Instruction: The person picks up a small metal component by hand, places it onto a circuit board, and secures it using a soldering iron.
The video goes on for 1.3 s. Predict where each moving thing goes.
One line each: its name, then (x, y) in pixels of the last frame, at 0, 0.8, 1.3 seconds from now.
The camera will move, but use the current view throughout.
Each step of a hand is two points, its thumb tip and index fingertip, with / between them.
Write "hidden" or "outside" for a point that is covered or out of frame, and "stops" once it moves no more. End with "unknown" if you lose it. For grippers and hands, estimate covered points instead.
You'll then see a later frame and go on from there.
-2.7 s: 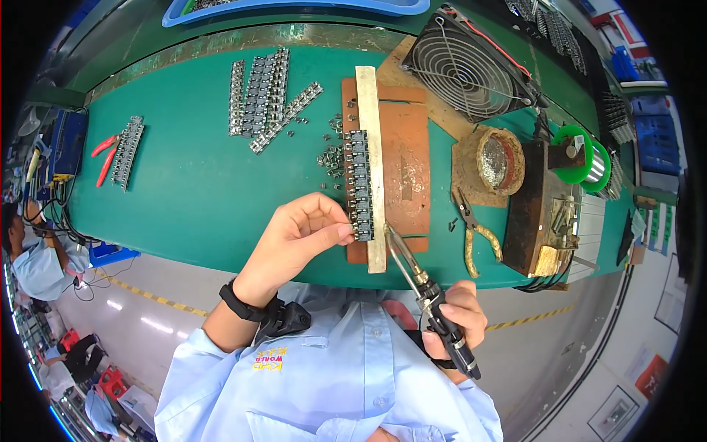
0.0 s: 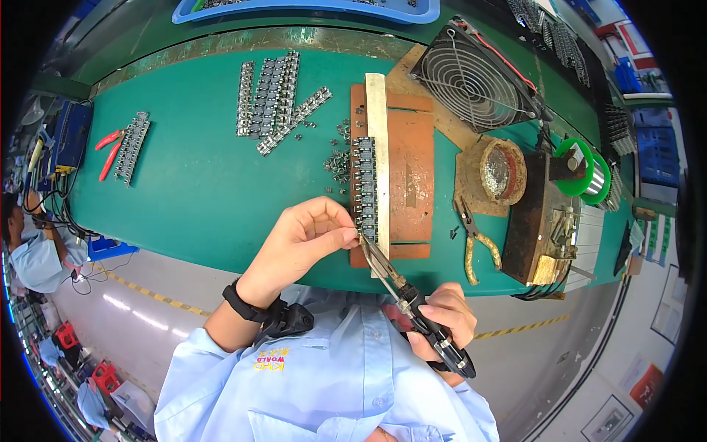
black-handled soldering iron: (413, 303) (445, 260) hidden
left hand: (353, 233)/(351, 230) (311, 202)/(306, 194) (315, 215)/(315, 211)
right hand: (404, 332)/(426, 308) (436, 294)/(457, 264) unknown

